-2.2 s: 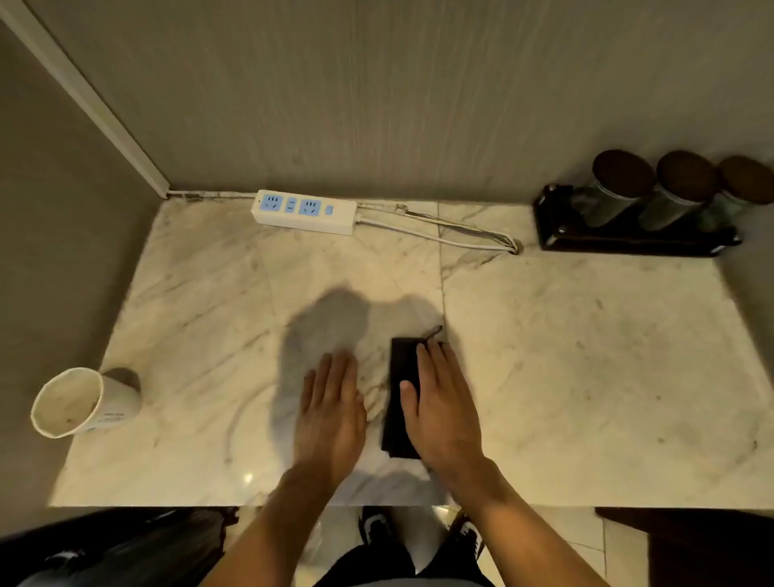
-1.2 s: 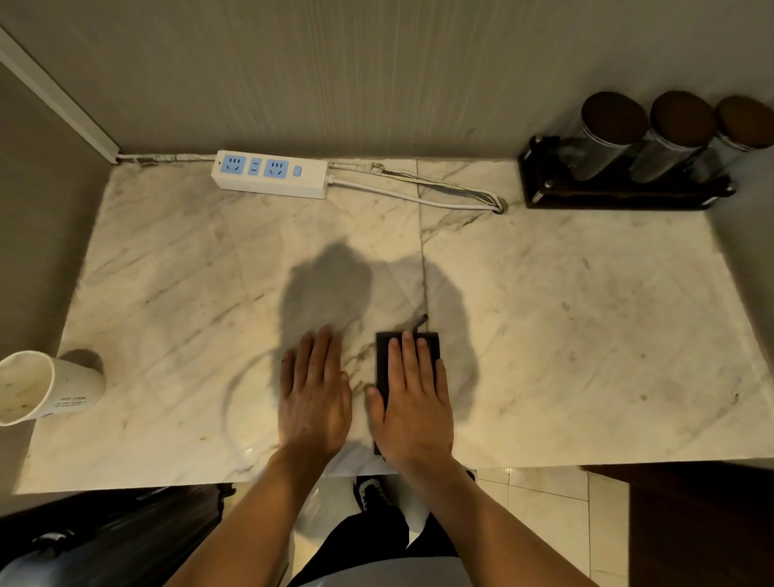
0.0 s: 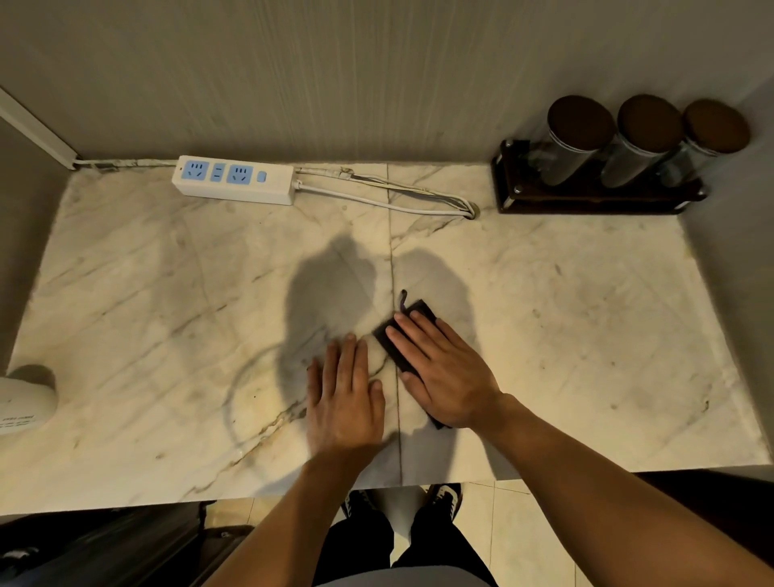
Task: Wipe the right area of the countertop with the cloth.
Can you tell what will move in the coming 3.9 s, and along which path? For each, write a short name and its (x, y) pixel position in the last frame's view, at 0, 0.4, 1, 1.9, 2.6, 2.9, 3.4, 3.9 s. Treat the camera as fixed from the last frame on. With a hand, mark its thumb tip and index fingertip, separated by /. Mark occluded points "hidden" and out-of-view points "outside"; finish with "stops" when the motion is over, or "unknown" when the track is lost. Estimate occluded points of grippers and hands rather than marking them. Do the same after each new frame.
dark folded cloth: (426, 362) (426, 318) (433, 270) (465, 297) (479, 390) (485, 418) (516, 424) (520, 374)
left hand: (375, 377)/(357, 339) (375, 380)/(358, 342) (375, 382)/(360, 341) (374, 380)/(357, 341) (377, 380)/(357, 339) (379, 377)/(363, 342) (432, 373)/(409, 335) (434, 371)/(409, 341)
right hand: (404, 369)/(394, 324) (404, 321)/(398, 279) (411, 259)/(416, 224) (448, 282)/(477, 254) (461, 372)/(489, 339) (465, 403)/(486, 363) (492, 431)/(480, 382) (500, 379)/(485, 336)

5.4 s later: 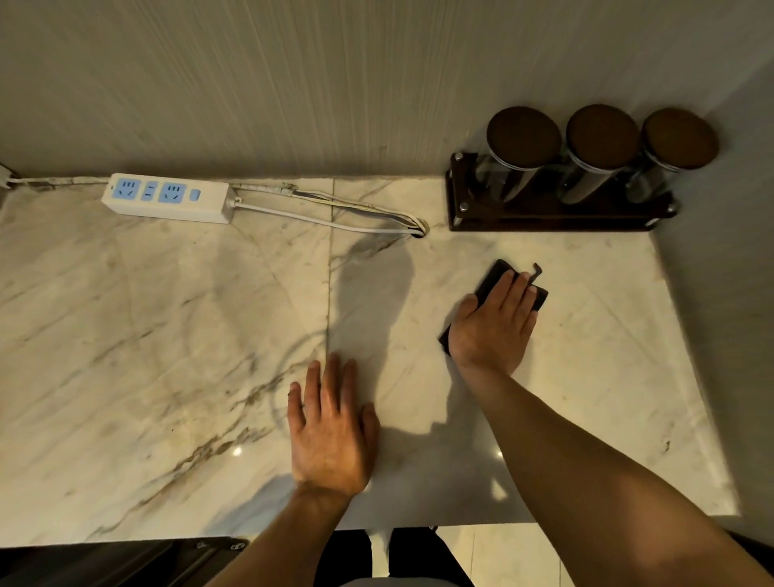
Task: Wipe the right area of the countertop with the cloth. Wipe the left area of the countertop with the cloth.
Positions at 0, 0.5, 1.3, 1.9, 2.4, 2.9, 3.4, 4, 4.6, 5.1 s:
dark folded cloth: (492, 317) (497, 377) (505, 463) (539, 448) (539, 370) (538, 315) (546, 285) (568, 304) (587, 394) (607, 466)
left hand: (367, 408)/(345, 371) (369, 405)/(344, 363) (393, 409)/(378, 367) (447, 406)/(416, 366) (445, 406)/(413, 370) (445, 406)/(412, 371) (445, 408)/(413, 371) (444, 407)/(413, 371) (449, 405)/(417, 363) (448, 411)/(427, 370)
right hand: (478, 297)/(515, 275) (482, 357)/(521, 333) (486, 453)/(502, 404) (519, 451)/(501, 399) (519, 373)/(505, 326) (518, 313)/(515, 269) (527, 272)/(540, 236) (553, 285)/(591, 263) (573, 371)/(616, 349) (579, 446)/(611, 403)

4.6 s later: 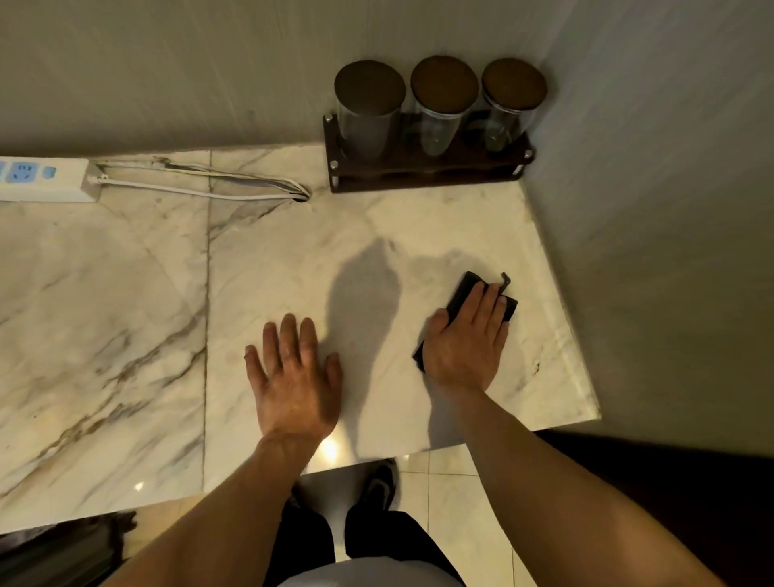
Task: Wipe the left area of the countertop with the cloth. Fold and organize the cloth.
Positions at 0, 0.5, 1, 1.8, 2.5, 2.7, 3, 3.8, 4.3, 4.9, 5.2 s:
dark folded cloth: (464, 330) (482, 391) (506, 375) (489, 239) (502, 244) (507, 261) (519, 302) (549, 402) (543, 444) (351, 483) (279, 463)
left hand: (331, 355)/(302, 321) (332, 361)/(309, 325) (376, 350)/(353, 316) (376, 355)/(351, 321) (376, 354)/(351, 319) (375, 351)/(350, 318) (375, 351)/(351, 318) (367, 356)/(351, 314) (392, 405)/(377, 355) (327, 421)/(363, 437) (244, 422)/(282, 422)
right hand: (450, 310)/(487, 286) (455, 376)/(482, 334) (476, 381)/(466, 332) (467, 228)/(478, 193) (491, 231)/(514, 203) (498, 250)/(521, 222) (510, 289)/(533, 258) (548, 386)/(569, 356) (566, 432)/(567, 405) (353, 483)/(336, 425) (261, 487)/(253, 412)

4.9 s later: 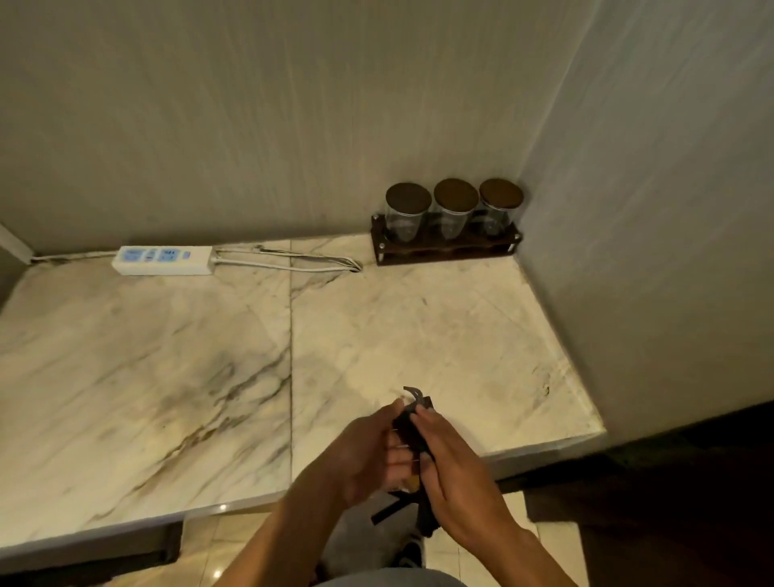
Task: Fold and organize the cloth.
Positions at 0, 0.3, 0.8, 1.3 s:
dark folded cloth: (418, 450) (369, 431) (282, 375) (244, 402)
left hand: (400, 403)/(423, 419) (341, 405)/(366, 409) (232, 374)/(258, 366) (201, 410)/(209, 411)
right hand: (420, 450)/(405, 407) (360, 444)/(355, 388) (333, 375)/(301, 394) (281, 390)/(278, 369)

